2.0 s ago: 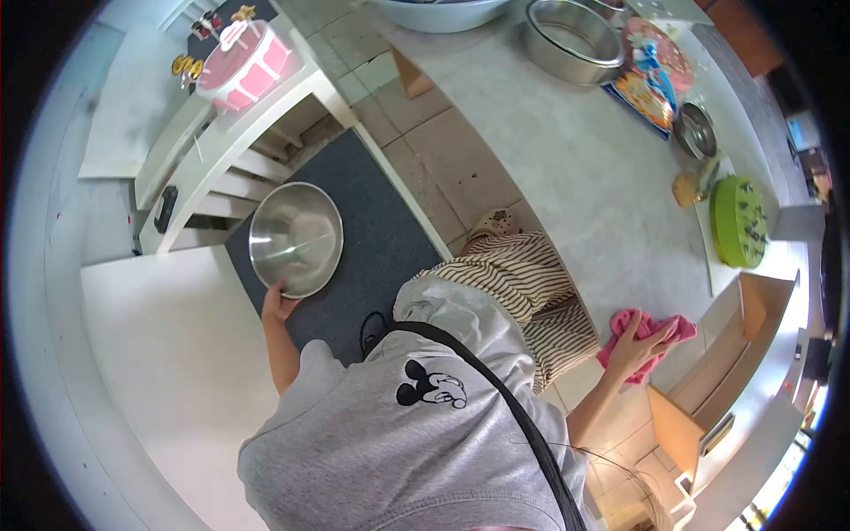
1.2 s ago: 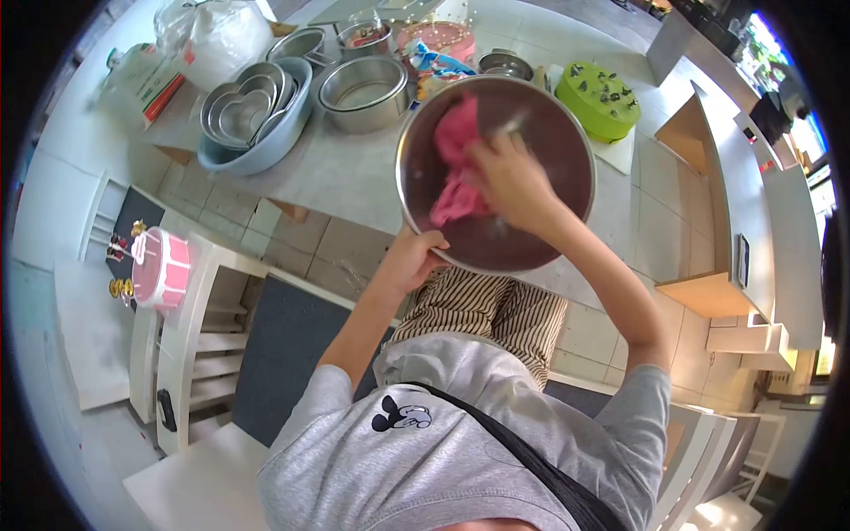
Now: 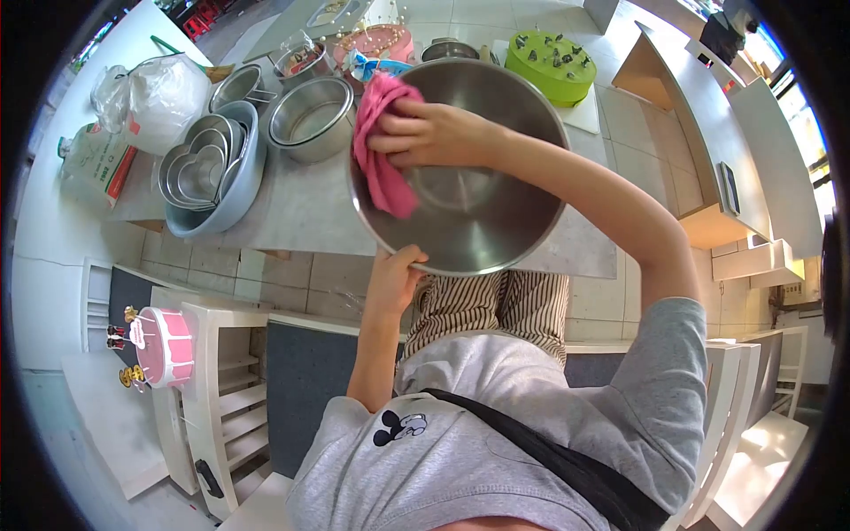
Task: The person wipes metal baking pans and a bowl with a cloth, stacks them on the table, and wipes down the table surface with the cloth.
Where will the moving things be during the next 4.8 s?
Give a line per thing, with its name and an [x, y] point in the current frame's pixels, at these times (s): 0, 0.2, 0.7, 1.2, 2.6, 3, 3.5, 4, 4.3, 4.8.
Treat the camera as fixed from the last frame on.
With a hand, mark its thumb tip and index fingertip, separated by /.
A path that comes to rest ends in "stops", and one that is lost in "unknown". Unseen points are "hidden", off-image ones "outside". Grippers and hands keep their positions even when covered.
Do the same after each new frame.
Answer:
large steel mixing bowl: [460, 170] [413, 153] [442, 137] [410, 140] [364, 149] [443, 225] [391, 199] [363, 262] [352, 290] [380, 279]
pink cloth: [382, 143] [470, 106] [376, 133] [414, 202] [440, 181] [396, 91] [397, 135] [400, 204] [441, 165] [394, 149]
left hand: [417, 249]/[409, 227] [386, 235]/[376, 211] [412, 222]/[389, 192] [392, 226]/[379, 198] [334, 191]/[334, 179] [397, 182]/[400, 183] [320, 170]/[314, 169] unknown
right hand: [426, 144]/[402, 140] [474, 146]/[466, 129] [389, 174]/[374, 160] [430, 180]/[417, 157] [468, 199]/[476, 173] [408, 113]/[378, 102] [405, 229]/[404, 184] [442, 261]/[396, 203] [403, 190]/[386, 170] [410, 228]/[376, 187]

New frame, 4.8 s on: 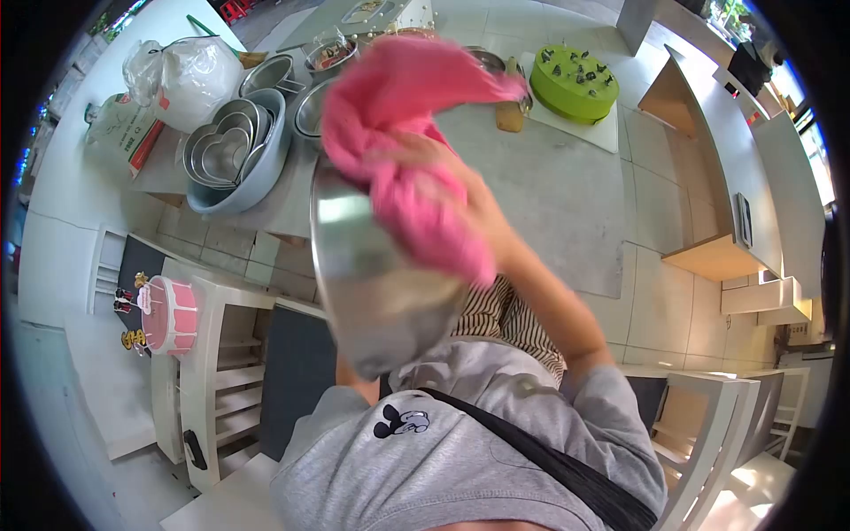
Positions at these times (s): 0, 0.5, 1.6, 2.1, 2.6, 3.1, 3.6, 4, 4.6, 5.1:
large steel mixing bowl: [385, 272] [315, 232] [428, 170] [444, 169] [447, 178] [447, 178] [447, 178] [447, 178] [447, 178] [363, 152]
pink cloth: [405, 146] [406, 183] [611, 194] [571, 231] [559, 225] [559, 226] [558, 226] [559, 226] [555, 241] [556, 224]
stack of round metal baking pans: [312, 110] [312, 110] [312, 110] [312, 110] [342, 108] [342, 92] [462, 158] [455, 162] [441, 163] [347, 138]
left hand: [363, 178]/[354, 185] [370, 180]/[361, 187] [359, 172]/[352, 187] [370, 155]/[359, 171] [311, 144]/[316, 143] [270, 143]/[258, 113] [392, 163]/[387, 127] [406, 161]/[389, 140] [332, 294]/[313, 283] unknown
right hand: [413, 221]/[385, 180] [376, 258]/[361, 215] [625, 193]/[605, 180] [577, 243]/[581, 226] [563, 253]/[567, 224] [564, 253]/[567, 224] [564, 254]/[567, 224] [563, 255]/[567, 224] [545, 186]/[552, 168] [396, 150]/[385, 172]

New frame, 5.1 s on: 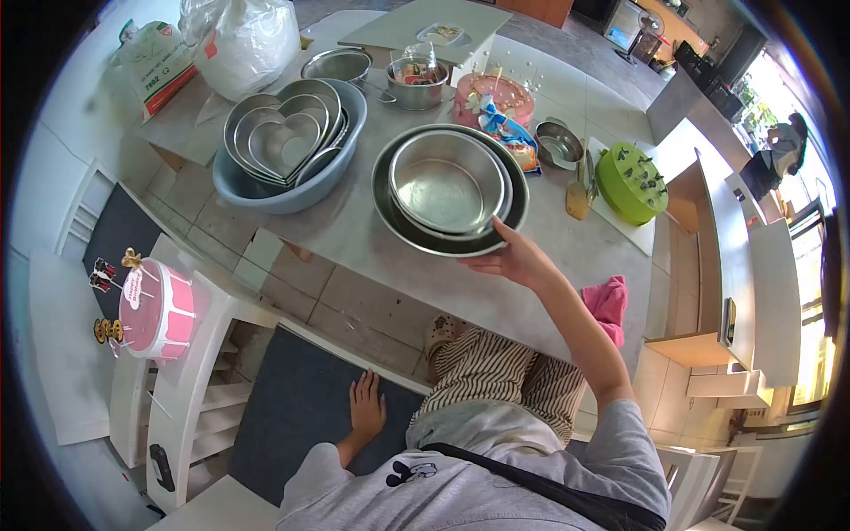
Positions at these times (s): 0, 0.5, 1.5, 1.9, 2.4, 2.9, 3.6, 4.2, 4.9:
large steel mixing bowl: [450, 200] [431, 155] [440, 151] stops
stack of round metal baking pans: [449, 183] [431, 137] [440, 134] stops
metal sieve with wire handle: [336, 65] [336, 65] [336, 65] [340, 64] [494, 14] [675, 225] [594, 199] [623, 218] [660, 281]
small steel mixing bowl: [337, 70] [337, 70] [337, 70] [337, 70] [337, 70] [337, 70] [345, 70] [509, 41] [577, 296]
right hand: [499, 216]/[473, 232] [462, 169]/[432, 181] [478, 203]/[454, 199] [478, 202]/[452, 200] [519, 192]/[497, 203] [612, 215]/[592, 217] [539, 223]/[521, 223] [575, 226]/[558, 223] [600, 300]/[609, 273]

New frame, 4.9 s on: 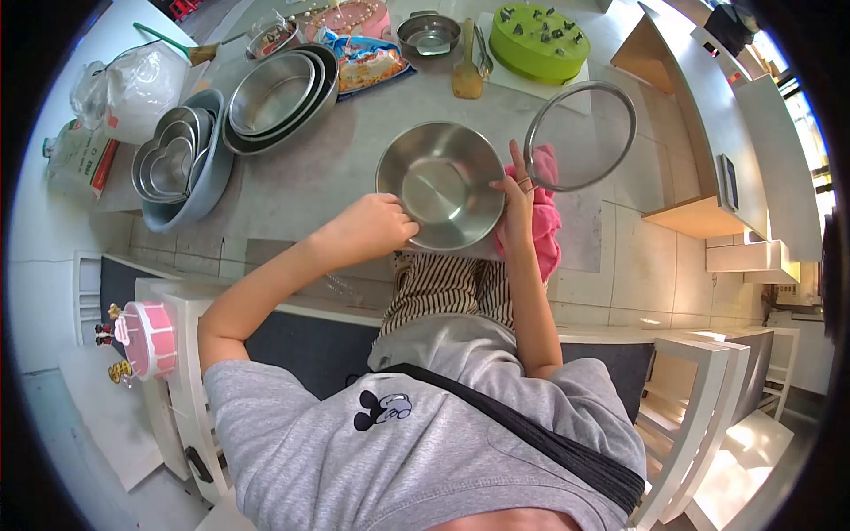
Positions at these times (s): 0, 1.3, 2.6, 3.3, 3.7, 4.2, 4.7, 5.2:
metal sieve with wire handle: [580, 135] [594, 156] [638, 172] [706, 197] [364, 160] [295, 167] [263, 189] [233, 202]
small steel mixing bowl: [441, 186] [446, 180] [473, 188] [404, 148] [371, 160] [296, 173] [274, 191] [241, 202]
left hand: [399, 243]/[411, 224] [260, 119]/[281, 127] [430, 154]/[429, 140] [342, 133]/[359, 125] [317, 165]/[334, 156] [257, 198]/[270, 183] [228, 224]/[242, 204] [231, 228]/[244, 221]
right hand: [498, 180]/[511, 145] [499, 190]/[530, 152] [528, 201]/[552, 155] [595, 200]/[554, 196] [402, 196]/[385, 240] [386, 210]/[365, 224] [381, 233]/[362, 241] [354, 204]/[340, 214]

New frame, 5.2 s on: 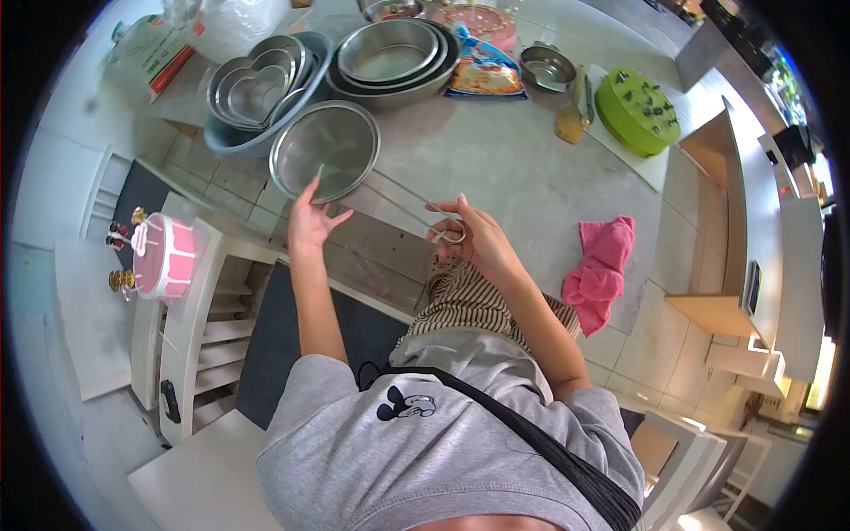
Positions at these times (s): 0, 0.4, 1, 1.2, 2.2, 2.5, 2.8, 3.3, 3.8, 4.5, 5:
pink cloth: [599, 272] [597, 264] [591, 225] [659, 289] [528, 174] [624, 252] [633, 270] [474, 211] [630, 280] [633, 287] [619, 273]
left hand: [307, 177]/[318, 175] [306, 171]/[319, 173] [297, 173]/[271, 184] [356, 124]/[317, 100] [517, 317]/[539, 251] [141, 270]/[113, 185] [195, 369]/[111, 291] outside/[78, 458] outside unknown
right hand: [461, 202]/[437, 206] [587, 255]/[607, 232] [597, 214]/[597, 196] [675, 281]/[681, 265] [498, 164]/[505, 143] [609, 227]/[618, 212] [623, 242]/[635, 226] [443, 218]/[437, 196] [626, 252]/[636, 240] [609, 276]/[618, 263] [592, 261]/[621, 250]

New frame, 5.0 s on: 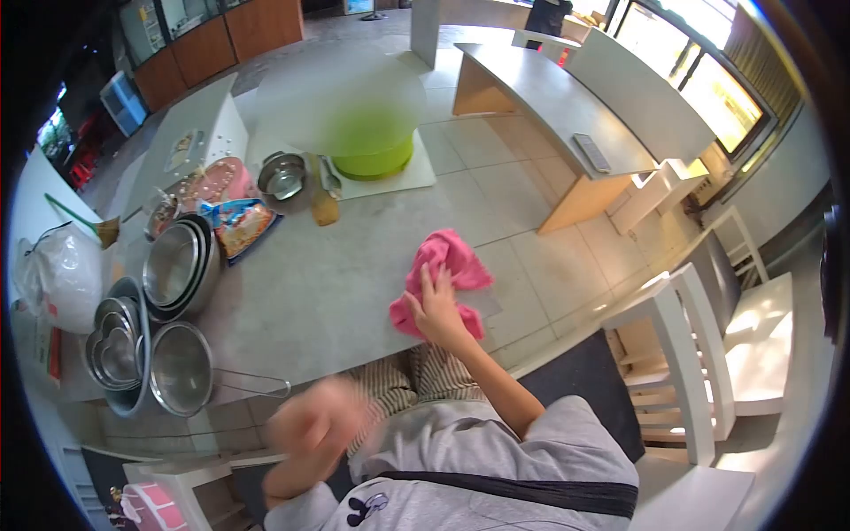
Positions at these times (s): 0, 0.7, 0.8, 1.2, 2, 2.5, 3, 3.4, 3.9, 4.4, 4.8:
pink cloth: [440, 283] [371, 245] [383, 222] [460, 275] [301, 269] [444, 234] [246, 335] [311, 289] [423, 308] [280, 280] [472, 295]
left hand: [345, 431]/[337, 410] [382, 231]/[368, 208] [398, 210]/[387, 188] [473, 274]/[491, 258] [308, 262]/[304, 241] [461, 229]/[465, 213] [253, 321]/[240, 309] [322, 275]/[307, 261] [424, 311]/[431, 292] [295, 266]/[279, 254] [500, 295]/[504, 279]
right hand: [407, 298]/[425, 266] [547, 373]/[558, 360] stops

